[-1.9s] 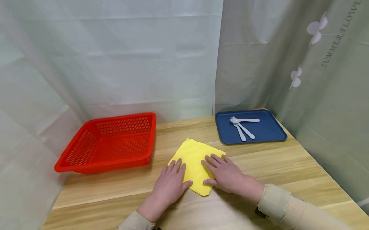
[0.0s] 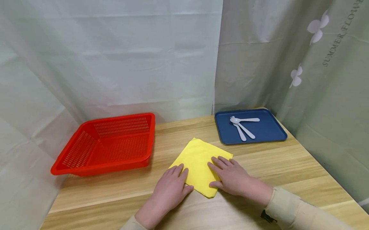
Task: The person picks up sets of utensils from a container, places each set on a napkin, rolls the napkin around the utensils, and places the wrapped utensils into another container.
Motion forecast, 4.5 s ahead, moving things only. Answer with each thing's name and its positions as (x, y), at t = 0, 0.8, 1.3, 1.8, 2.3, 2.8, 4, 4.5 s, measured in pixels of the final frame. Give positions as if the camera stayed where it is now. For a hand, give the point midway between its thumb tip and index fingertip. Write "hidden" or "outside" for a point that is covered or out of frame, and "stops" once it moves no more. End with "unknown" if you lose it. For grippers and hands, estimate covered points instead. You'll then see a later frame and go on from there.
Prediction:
right hand: (203, 175) (204, 173) (211, 155) (224, 137) (230, 129) (237, 124) (242, 121) (241, 122)

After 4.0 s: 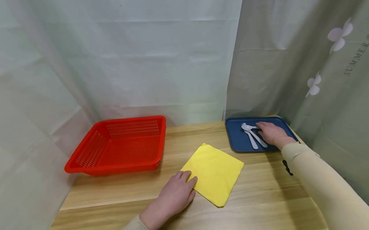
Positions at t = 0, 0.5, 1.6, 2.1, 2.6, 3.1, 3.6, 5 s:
white plastic spoon: (255, 127) (255, 128) (256, 130) (256, 128) (254, 126) (249, 128) (241, 133) (212, 151)
right hand: (253, 128) (253, 130) (256, 132) (255, 131) (254, 130) (248, 132) (240, 138) (212, 156)

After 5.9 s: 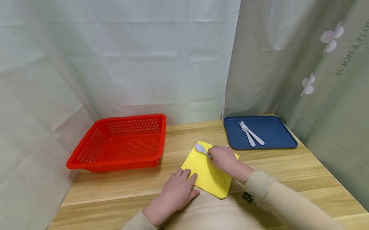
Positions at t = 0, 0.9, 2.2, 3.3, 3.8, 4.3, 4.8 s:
right hand: (206, 159) (207, 161) (203, 170) (198, 168) stops

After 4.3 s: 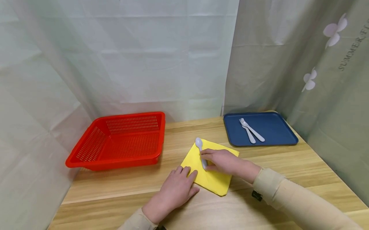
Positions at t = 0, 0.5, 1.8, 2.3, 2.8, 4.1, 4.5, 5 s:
right hand: (197, 164) (197, 164) (210, 151) (217, 144) (223, 138) (234, 131) (236, 130) (239, 130)

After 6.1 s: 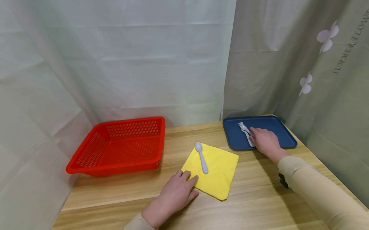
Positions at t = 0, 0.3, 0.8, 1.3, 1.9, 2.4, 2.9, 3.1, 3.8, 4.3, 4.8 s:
white plastic fork: (250, 133) (250, 133) (251, 133) (250, 132) (251, 132) (250, 131) (249, 131) (249, 131) (247, 132) (245, 134) (242, 136)
right hand: (245, 133) (247, 133) (247, 135) (248, 136) (249, 135) (248, 134) (247, 134) (246, 134) (243, 135) (241, 136) (238, 138)

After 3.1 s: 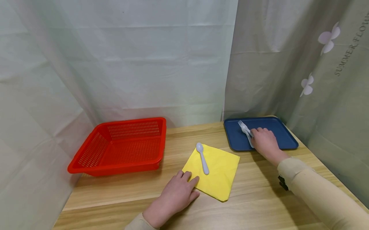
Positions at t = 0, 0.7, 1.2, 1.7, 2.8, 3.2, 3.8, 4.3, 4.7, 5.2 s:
white plastic fork: (250, 132) (248, 133) (245, 134) (242, 135) (228, 143) (223, 145) (217, 150) (215, 153) stops
right hand: (247, 135) (244, 136) (241, 137) (238, 139) (223, 145) (218, 148) (212, 153) (209, 156) stops

